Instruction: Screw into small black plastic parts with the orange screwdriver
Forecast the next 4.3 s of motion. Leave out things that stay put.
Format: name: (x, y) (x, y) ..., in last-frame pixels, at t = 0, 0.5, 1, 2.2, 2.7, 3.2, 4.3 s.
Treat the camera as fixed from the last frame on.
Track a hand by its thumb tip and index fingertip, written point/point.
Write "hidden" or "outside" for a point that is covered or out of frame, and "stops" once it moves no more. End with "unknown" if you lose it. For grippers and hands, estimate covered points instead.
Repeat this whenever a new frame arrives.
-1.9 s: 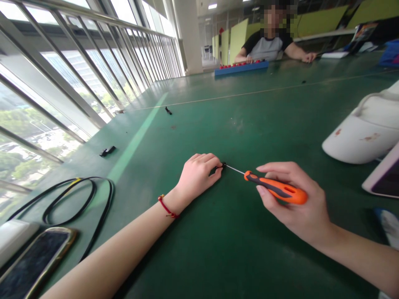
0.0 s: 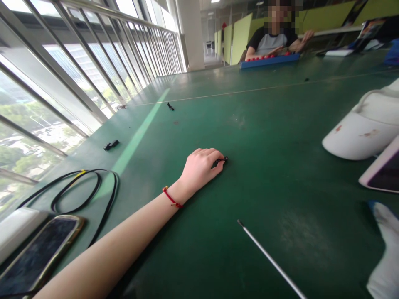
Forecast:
orange and black screwdriver: hidden hidden hidden (258, 177) (259, 175) (269, 172) (261, 168)
left hand: (221, 161)/(221, 162) (221, 161)/(222, 162) (220, 162)/(223, 161) (219, 156)/(219, 157) (216, 153)/(217, 153) (221, 158)/(224, 154) (221, 160)/(219, 161)

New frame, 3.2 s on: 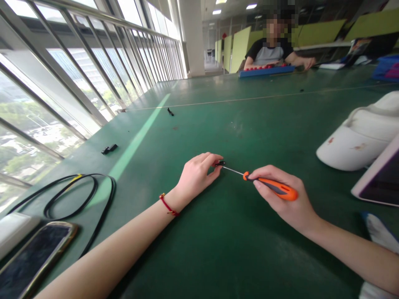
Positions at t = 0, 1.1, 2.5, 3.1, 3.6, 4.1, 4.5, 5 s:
orange and black screwdriver: (267, 183) (259, 178) (254, 184) (254, 184) (254, 184) (254, 185) (258, 180) (280, 185)
small black plastic part: (219, 164) (218, 164) (126, 154) (127, 153) (127, 153) (129, 151) (212, 152) (220, 164)
left hand: (220, 166)/(223, 162) (220, 168)/(218, 168) (121, 152)/(117, 153) (126, 154)/(120, 155) (127, 154)/(121, 155) (132, 152)/(128, 151) (214, 154)/(211, 151) (223, 165)/(228, 164)
right hand: (252, 183)/(250, 182) (245, 183)/(243, 179) (243, 192)/(239, 188) (243, 192)/(238, 188) (243, 192)/(238, 189) (242, 193)/(238, 189) (247, 185)/(243, 177) (261, 184)/(261, 182)

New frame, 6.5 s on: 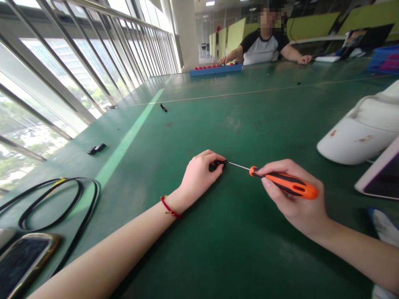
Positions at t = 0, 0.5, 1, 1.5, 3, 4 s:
right hand: (262, 180)/(261, 178) (261, 180)/(261, 179) (268, 180)/(259, 179) (263, 179)/(263, 172) (263, 182)/(271, 160) (261, 182)/(262, 176)

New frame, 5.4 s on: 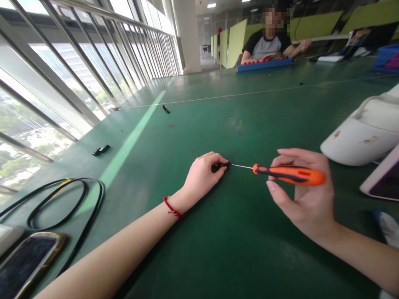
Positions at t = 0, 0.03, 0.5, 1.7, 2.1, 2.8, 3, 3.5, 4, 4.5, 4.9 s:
orange and black screwdriver: (284, 174) (285, 178) (283, 189) (285, 175) (285, 180) (282, 178) (283, 188) stops
right hand: (266, 181)/(276, 159) (265, 182)/(273, 161) (263, 184)/(271, 161) (267, 180)/(276, 160) (266, 182)/(275, 159) (264, 181)/(270, 168) (261, 182)/(266, 167) (261, 183)/(262, 173) (261, 183)/(262, 178) (261, 183)/(265, 172) (262, 184)/(265, 172)

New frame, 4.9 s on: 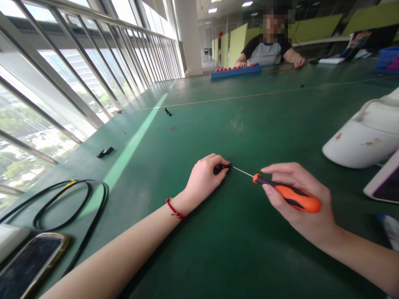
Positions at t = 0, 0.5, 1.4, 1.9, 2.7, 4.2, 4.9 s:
orange and black screwdriver: (283, 190) (283, 179) (288, 177) (286, 190) (285, 176) (283, 190) (282, 190)
right hand: (264, 186)/(267, 174) (268, 184)/(277, 162) (269, 183)/(278, 162) (267, 183)/(273, 166) (268, 183)/(277, 164) (267, 186)/(264, 178) (272, 187)/(273, 168)

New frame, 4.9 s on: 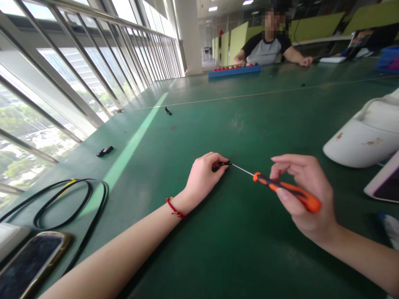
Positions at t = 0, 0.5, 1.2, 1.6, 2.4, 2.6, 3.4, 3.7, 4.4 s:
orange and black screwdriver: (282, 189) (282, 189) (284, 176) (283, 174) (278, 189) (274, 191) (262, 181) (257, 181) (279, 175)
right hand: (272, 186)/(273, 167) (266, 187)/(265, 173) (270, 183)/(276, 165) (270, 182)/(276, 165) (262, 187)/(259, 184) (260, 190)/(256, 186) (257, 184)/(256, 180) (248, 187)/(244, 186) (266, 178)/(264, 171)

